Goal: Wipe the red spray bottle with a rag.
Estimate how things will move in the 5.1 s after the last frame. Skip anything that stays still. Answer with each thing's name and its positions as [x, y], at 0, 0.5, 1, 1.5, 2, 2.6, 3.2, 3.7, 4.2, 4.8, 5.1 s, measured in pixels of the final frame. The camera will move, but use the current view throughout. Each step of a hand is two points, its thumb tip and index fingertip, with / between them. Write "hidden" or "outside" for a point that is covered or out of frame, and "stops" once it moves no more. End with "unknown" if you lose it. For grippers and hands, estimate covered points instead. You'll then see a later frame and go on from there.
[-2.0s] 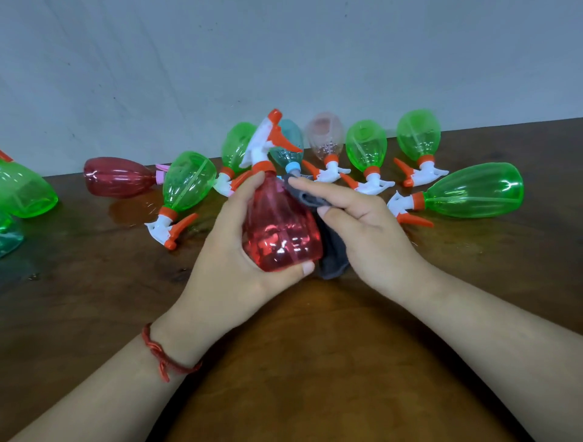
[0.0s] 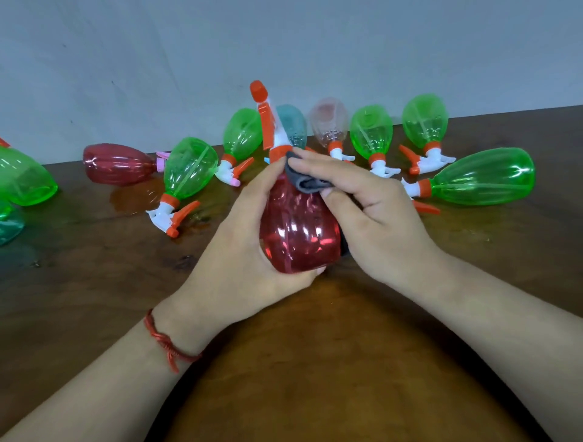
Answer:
red spray bottle with white and orange trigger: hidden hidden [293, 204] [258, 189] [277, 197] [262, 187] [288, 198] [291, 207] [240, 178] [291, 200] [286, 202]
dark gray rag: [310, 180] [322, 189] [334, 198] [300, 205] [324, 208] [318, 210] [343, 213] [320, 188] [305, 220] [340, 206] [327, 201]

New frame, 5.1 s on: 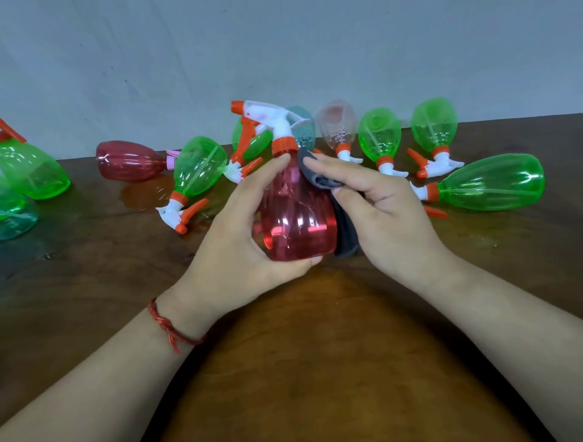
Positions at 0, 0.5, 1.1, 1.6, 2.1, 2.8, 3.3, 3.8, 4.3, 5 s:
red spray bottle with white and orange trigger: [295, 202] [252, 181] [278, 184] [263, 193] [234, 188] [239, 169] [234, 168] [243, 169] [292, 206] [308, 225]
dark gray rag: [335, 202] [306, 216] [339, 220] [318, 227] [273, 205] [291, 252] [296, 246] [310, 244] [369, 157] [330, 161]
left hand: [318, 258]/[287, 162] [294, 218]/[241, 146] [313, 235]/[259, 148] [259, 173]/[243, 151] [239, 170]/[224, 154] [267, 183]/[226, 140] [259, 181]/[221, 140] [264, 182]/[211, 131] [297, 201]/[276, 153] [314, 217]/[302, 183]
right hand: [338, 191]/[308, 165] [327, 210]/[289, 190] [335, 189]/[312, 156] [328, 205]/[297, 178] [294, 232]/[253, 221] [307, 220]/[269, 210] [321, 201]/[273, 216] [315, 207]/[281, 213] [377, 147]/[378, 120] [353, 179]/[321, 153]

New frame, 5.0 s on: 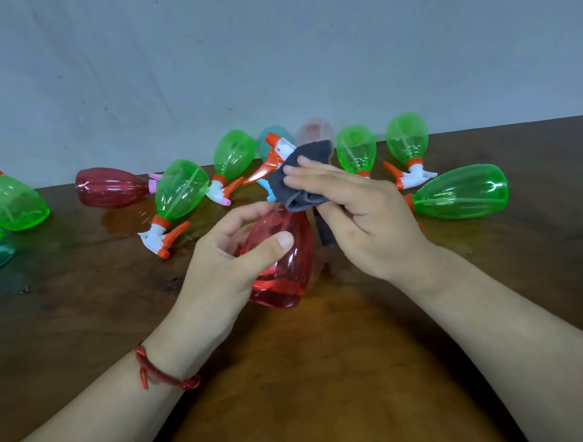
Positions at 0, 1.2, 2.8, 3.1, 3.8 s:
red spray bottle with white and orange trigger: [284, 246] [283, 246] [255, 219] [268, 237] [258, 238]
dark gray rag: [303, 182] [304, 179] [306, 221] [293, 209] [286, 218]
left hand: [288, 239]/[277, 205] [289, 243]/[278, 209] [255, 206]/[254, 193] [246, 220]/[285, 215] [250, 204]/[277, 204]
right hand: [327, 198]/[294, 176] [331, 194]/[298, 170] [325, 201]/[301, 177] [310, 221]/[287, 196] [311, 219]/[282, 194]

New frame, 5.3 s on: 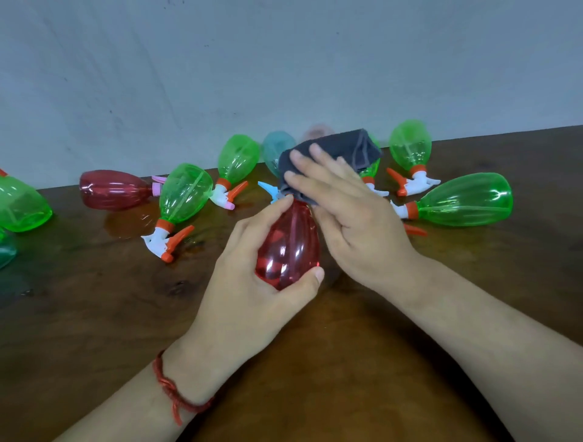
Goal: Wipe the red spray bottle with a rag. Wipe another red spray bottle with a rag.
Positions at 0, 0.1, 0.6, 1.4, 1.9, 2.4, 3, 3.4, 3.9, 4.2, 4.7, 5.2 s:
red spray bottle with white and orange trigger: [290, 242] [288, 241] [273, 234] [266, 227] [288, 240] [250, 216] [179, 227] [27, 281] [41, 226] [52, 201] [52, 190] [52, 190]
dark gray rag: [328, 159] [324, 159] [320, 204] [348, 185] [330, 161] [317, 247] [241, 274] [48, 295] [83, 260] [90, 236] [153, 223] [230, 230]
left hand: [322, 273]/[291, 199] [316, 270]/[289, 199] [296, 251]/[268, 192] [294, 254]/[267, 192] [314, 265]/[290, 199] [274, 234]/[234, 176] [194, 237]/[160, 185] [18, 294]/outside [34, 232]/outside [40, 215]/[1, 194] [71, 224]/[67, 190] [106, 211]/[104, 161]
right hand: [318, 197]/[293, 171] [318, 198]/[288, 176] [330, 199]/[311, 172] [373, 176]/[356, 145] [332, 196]/[301, 176] [320, 224]/[296, 193] [241, 242]/[208, 204] [39, 268]/outside [75, 232]/[33, 211] [89, 212]/[48, 190] [143, 200]/[137, 184] [225, 198]/[216, 188]

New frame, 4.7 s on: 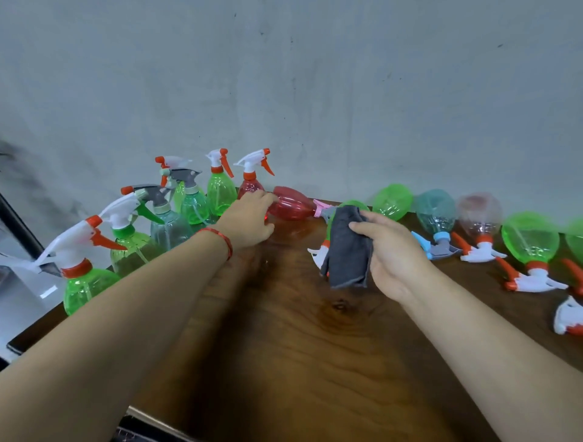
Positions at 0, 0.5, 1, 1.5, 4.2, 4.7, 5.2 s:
red spray bottle with gray and pink trigger: [293, 203] [298, 206] [292, 226] [315, 302] hidden [453, 293] [457, 299]
dark gray rag: [348, 248] [416, 275] [460, 314] [490, 362] hidden [519, 325] [524, 307]
left hand: [272, 225]/[274, 199] [286, 220]/[296, 182] [296, 246]/[279, 219] [329, 349]/[293, 301] unknown
right hand: [348, 228]/[345, 214] [423, 249]/[411, 236] [466, 285]/[451, 268] [500, 328]/[482, 304] unknown

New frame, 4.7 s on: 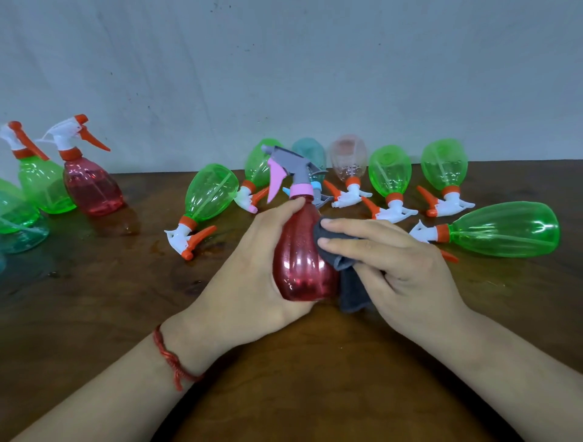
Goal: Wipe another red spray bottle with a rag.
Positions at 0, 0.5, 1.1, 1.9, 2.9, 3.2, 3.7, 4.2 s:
red spray bottle with gray and pink trigger: [302, 244] [310, 250] [289, 231] [308, 247] [320, 262] [322, 261] [286, 232] [319, 262]
dark gray rag: [346, 264] [346, 244] [333, 269] [347, 259] [365, 264] [369, 260] [331, 274] [368, 267]
left hand: [323, 299]/[296, 209] [337, 263]/[312, 195] [326, 282]/[286, 187] [328, 301]/[309, 202] [319, 230]/[330, 241] [316, 219]/[322, 221] [319, 283]/[284, 193] [328, 225]/[340, 244]
right hand: [360, 246]/[325, 233] [358, 248]/[332, 213] [344, 260]/[320, 254] [360, 243]/[333, 234] [365, 241]/[343, 227] [365, 238]/[347, 226] [345, 267]/[317, 267] [363, 242]/[346, 229]

